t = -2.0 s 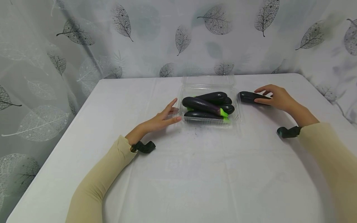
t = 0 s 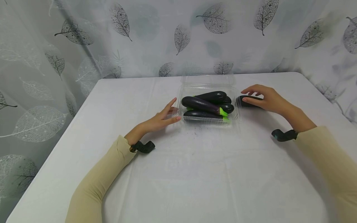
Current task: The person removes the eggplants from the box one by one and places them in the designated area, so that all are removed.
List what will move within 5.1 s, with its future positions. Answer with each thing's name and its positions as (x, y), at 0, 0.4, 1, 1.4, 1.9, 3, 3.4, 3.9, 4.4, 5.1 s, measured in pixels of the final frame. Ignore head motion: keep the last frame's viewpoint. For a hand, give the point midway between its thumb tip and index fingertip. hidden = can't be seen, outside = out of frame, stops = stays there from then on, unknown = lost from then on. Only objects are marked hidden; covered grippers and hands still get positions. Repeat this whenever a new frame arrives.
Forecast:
plump dark purple eggplant with green stem: (203, 105) (203, 105) (203, 105) (203, 105) (203, 105) (202, 105) (202, 105) (204, 102) (212, 97) (228, 90)
right hand: (245, 97) (243, 96) (236, 100) (229, 105) (219, 110) (216, 109) (216, 109) (220, 106) (229, 103) (245, 98)

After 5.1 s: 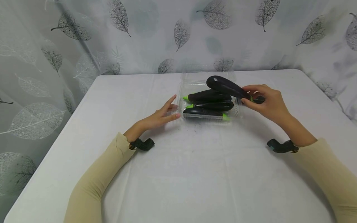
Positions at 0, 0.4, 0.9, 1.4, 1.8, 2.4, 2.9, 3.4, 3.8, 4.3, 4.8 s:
plump dark purple eggplant with green stem: (229, 87) (241, 84) (254, 81) (257, 82) (258, 83) (258, 85) (256, 88) (256, 89) (256, 90) stops
right hand: (245, 96) (258, 93) (269, 90) (273, 89) (274, 89) (274, 91) (271, 92) stops

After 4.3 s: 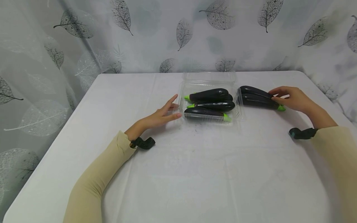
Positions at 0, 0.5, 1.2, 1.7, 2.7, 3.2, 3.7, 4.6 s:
right hand: (272, 95) (271, 94) (266, 94) (260, 94) (237, 93) (229, 95) (222, 96) (222, 96)

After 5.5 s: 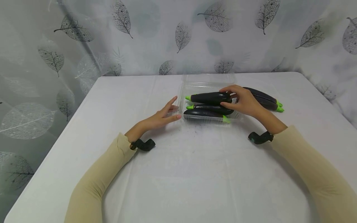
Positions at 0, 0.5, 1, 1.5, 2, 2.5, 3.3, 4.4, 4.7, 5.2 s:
long dark purple eggplant with green stem: (210, 98) (212, 98) (215, 97) (216, 97) (222, 95) (229, 92) (250, 92) (269, 96) (270, 98) (271, 101)
right hand: (223, 98) (226, 98) (229, 99) (232, 98) (239, 97) (248, 96) (270, 97) (289, 102) stops

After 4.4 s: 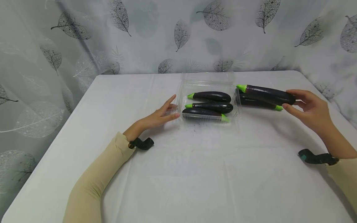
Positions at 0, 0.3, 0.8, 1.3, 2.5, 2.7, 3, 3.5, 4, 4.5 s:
long dark purple eggplant with green stem: (268, 95) (268, 97) (270, 100) (269, 104) (263, 110) (261, 109) (260, 110) stops
right hand: (287, 100) (287, 101) (288, 102) (286, 107) (279, 111) (278, 111) (279, 111) (277, 110) (277, 108) (280, 108)

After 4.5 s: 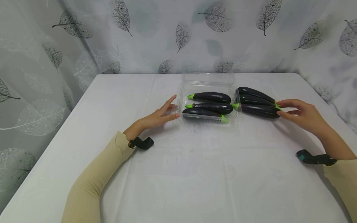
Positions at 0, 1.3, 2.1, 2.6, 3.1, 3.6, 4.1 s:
right hand: (279, 109) (271, 111) (261, 113) (255, 112) (250, 111) (245, 110) (238, 108)

